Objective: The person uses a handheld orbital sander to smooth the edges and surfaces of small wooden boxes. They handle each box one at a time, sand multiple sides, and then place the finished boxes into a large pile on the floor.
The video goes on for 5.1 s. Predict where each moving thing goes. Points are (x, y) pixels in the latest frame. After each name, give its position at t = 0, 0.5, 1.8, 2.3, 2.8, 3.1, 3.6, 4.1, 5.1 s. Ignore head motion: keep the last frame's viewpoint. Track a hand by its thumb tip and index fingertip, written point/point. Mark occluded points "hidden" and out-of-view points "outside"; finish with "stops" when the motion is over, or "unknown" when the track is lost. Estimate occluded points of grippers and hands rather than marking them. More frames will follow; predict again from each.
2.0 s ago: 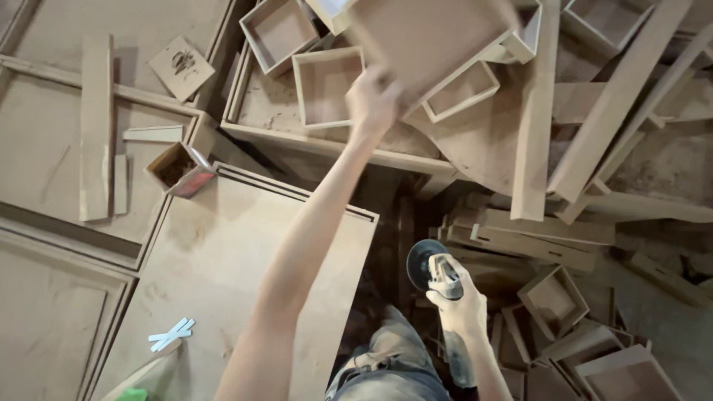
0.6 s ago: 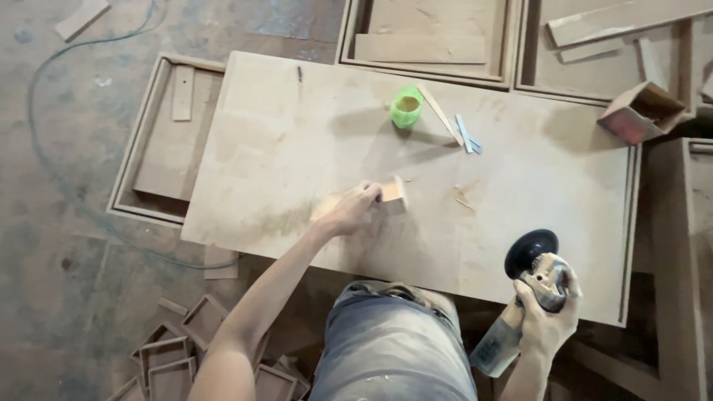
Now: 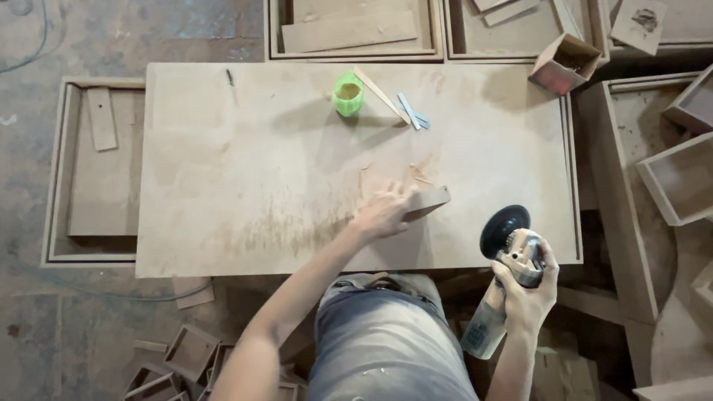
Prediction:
handheld disc sander: (510, 271) (443, 233) (438, 225) (400, 224) (422, 225) (475, 223) (552, 286) (482, 235) (558, 272)
small square wooden box: (408, 205) (418, 203) (419, 211) (417, 210) (406, 210) (405, 213) (417, 213) (408, 207) (419, 214)
left hand: (405, 228)/(412, 189) (377, 216)/(378, 201) (375, 224)/(378, 210) (374, 221)/(375, 207) (376, 220)/(375, 209) (374, 222)/(374, 211) (410, 222)/(412, 206) (372, 221)/(377, 187) (377, 221)/(376, 200)
right hand: (493, 265)/(538, 241) (429, 249)/(450, 205) (432, 246)/(435, 197) (405, 246)/(400, 198) (417, 241)/(428, 200) (466, 241)/(485, 199) (532, 280)/(580, 262) (465, 249)/(495, 208) (536, 270)/(586, 247)

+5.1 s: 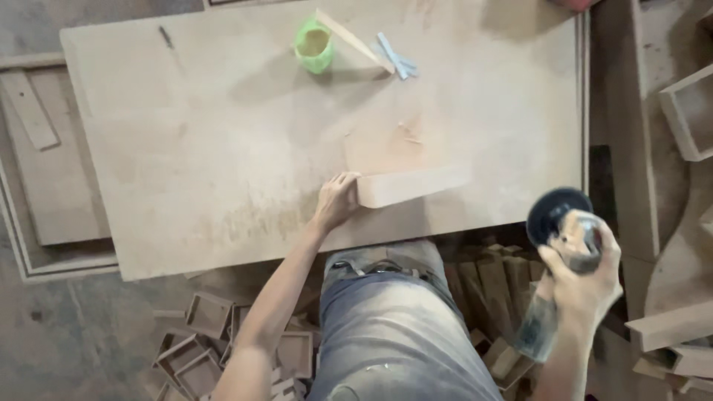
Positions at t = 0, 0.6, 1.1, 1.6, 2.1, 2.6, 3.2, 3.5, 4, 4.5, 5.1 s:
handheld disc sander: (565, 251) (502, 235) (389, 214) (396, 200) (459, 207) (456, 211) (508, 229) (577, 295) (543, 244) (398, 207) (547, 217)
small square wooden box: (412, 186) (407, 188) (420, 183) (424, 184) (406, 190) (391, 196) (395, 188) (397, 185) (416, 169) (421, 174) (409, 173)
left hand: (367, 198)/(364, 176) (367, 219)/(359, 162) (363, 190)/(365, 179) (364, 192)/(366, 180) (361, 200)/(364, 184) (360, 199)/(359, 184) (356, 195)/(358, 183) (359, 193)/(358, 179) (391, 196)/(396, 157) (370, 182)/(372, 170) (368, 186)/(369, 177)
right hand: (541, 248)/(597, 222) (481, 243)/(524, 206) (395, 241)/(394, 190) (394, 226)/(404, 177) (444, 230)/(471, 188) (440, 230)/(477, 191) (485, 240)/(531, 215) (553, 287)/(614, 285) (519, 248)/(575, 226) (398, 229)/(396, 182) (526, 227)/(570, 194)

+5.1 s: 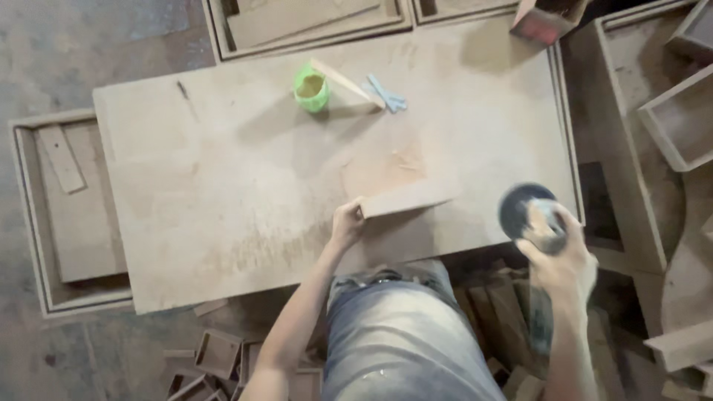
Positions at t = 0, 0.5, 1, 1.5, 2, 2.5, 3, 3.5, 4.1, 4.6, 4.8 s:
handheld disc sander: (539, 232) (501, 263) (397, 174) (409, 169) (450, 172) (473, 227) (467, 214) (450, 172) (466, 221) (486, 272) (480, 272)
left hand: (368, 212)/(369, 204) (395, 237)/(390, 248) (375, 219)/(371, 227) (375, 222)/(371, 229) (372, 222)/(366, 231) (375, 212)/(358, 205) (374, 189)/(375, 187) (378, 187)/(377, 187) (372, 190)/(375, 184) (379, 181)/(375, 179) (394, 164)/(391, 166)
right hand: (520, 243)/(558, 209) (485, 267)/(522, 241) (391, 194)/(395, 157) (403, 188)/(407, 151) (439, 189)/(454, 152) (456, 238)/(484, 209) (451, 229)/(476, 199) (436, 187)/(455, 152) (450, 234)/(475, 206) (467, 277)/(500, 258) (463, 282)/(494, 261)

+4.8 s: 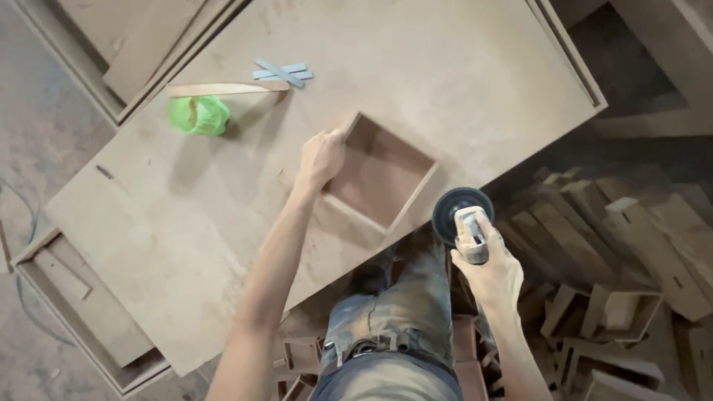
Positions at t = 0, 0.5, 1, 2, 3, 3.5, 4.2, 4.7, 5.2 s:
handheld disc sander: (470, 234) (387, 227) (386, 221) (391, 218) (473, 149) (461, 118) (456, 122) (459, 162) (474, 222)
small square wooden box: (374, 172) (396, 144) (399, 142) (397, 144) (389, 150) stops
left hand: (338, 142)/(337, 145) (352, 138)/(345, 150) (354, 141)/(346, 152) (355, 143)/(347, 152) (344, 142)/(341, 146) stops
right hand: (454, 252)/(482, 215) (383, 249)/(385, 210) (381, 243)/(382, 202) (385, 242)/(385, 199) (459, 171)/(479, 124) (448, 143)/(464, 91) (448, 147)/(458, 95) (454, 186)/(460, 138) (469, 246)/(476, 205)

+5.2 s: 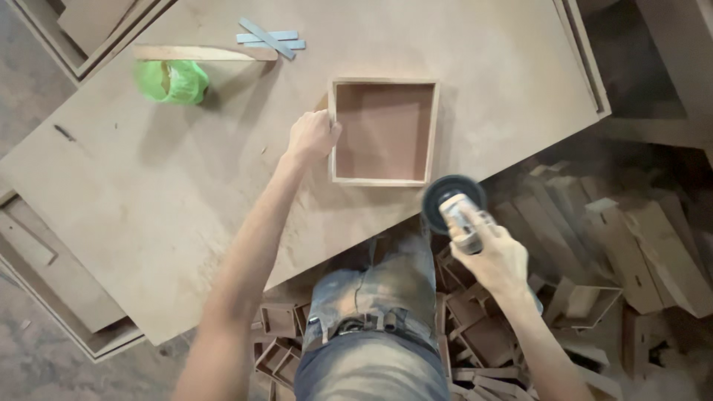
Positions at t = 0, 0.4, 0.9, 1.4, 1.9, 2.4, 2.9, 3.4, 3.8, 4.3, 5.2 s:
handheld disc sander: (461, 222) (536, 240) (529, 242) (442, 220) (308, 156) (380, 141) (453, 225) (424, 189) (315, 152) (388, 121) (409, 173)
small square wooden box: (383, 131) (382, 129) (368, 179) (368, 161) (371, 168) (370, 171) (356, 173) (368, 155) (378, 156) (378, 155) (368, 140)
left hand: (335, 123)/(328, 125) (413, 187)/(415, 182) (313, 146)/(328, 152) (336, 189)/(327, 194) (332, 204)/(332, 214) (332, 207)/(331, 216) (330, 161)/(312, 136) (341, 188)/(334, 193) (343, 190)/(342, 199) (342, 189)/(341, 200) (349, 185)/(339, 190)
right hand: (454, 244)/(466, 205) (510, 245)/(564, 210) (500, 247)/(558, 210) (423, 236)/(451, 189) (313, 178)/(296, 134) (377, 167)/(376, 115) (437, 241)/(464, 199) (412, 210)/(426, 165) (318, 171)/(299, 136) (384, 147)/(382, 98) (397, 195)/(411, 149)

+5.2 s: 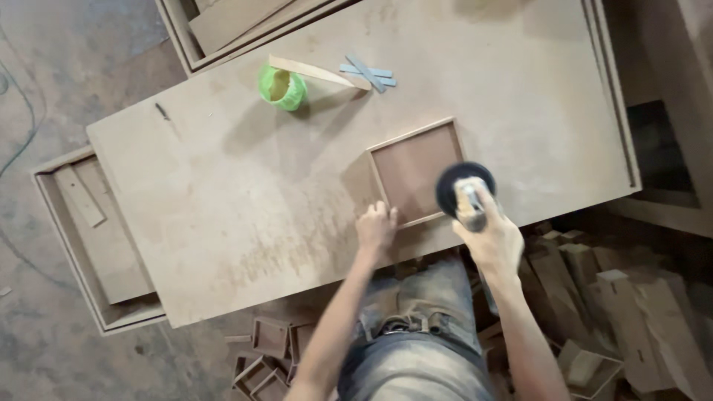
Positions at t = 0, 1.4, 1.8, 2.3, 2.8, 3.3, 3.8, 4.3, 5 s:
handheld disc sander: (471, 205) (480, 206) (511, 281) (580, 301) (669, 297) (668, 320) (660, 318) (588, 176) (532, 128)
small square wooden box: (420, 174) (410, 171) (419, 172) (413, 161) (431, 149) outside outside hidden hidden
left hand: (394, 210)/(383, 213) (387, 211)/(382, 222) (398, 213)/(387, 211) (426, 199)/(429, 194) (414, 133)/(412, 107) outside outside (603, 234)/(603, 221) (442, 236)/(438, 234)
right hand: (455, 223)/(478, 185) (467, 226)/(488, 190) (490, 289)/(529, 264) (551, 303)/(629, 283) (645, 295)/outside (654, 317)/(698, 324) (642, 318)/(687, 322) (603, 170)/(573, 163) (522, 160)/(553, 144)

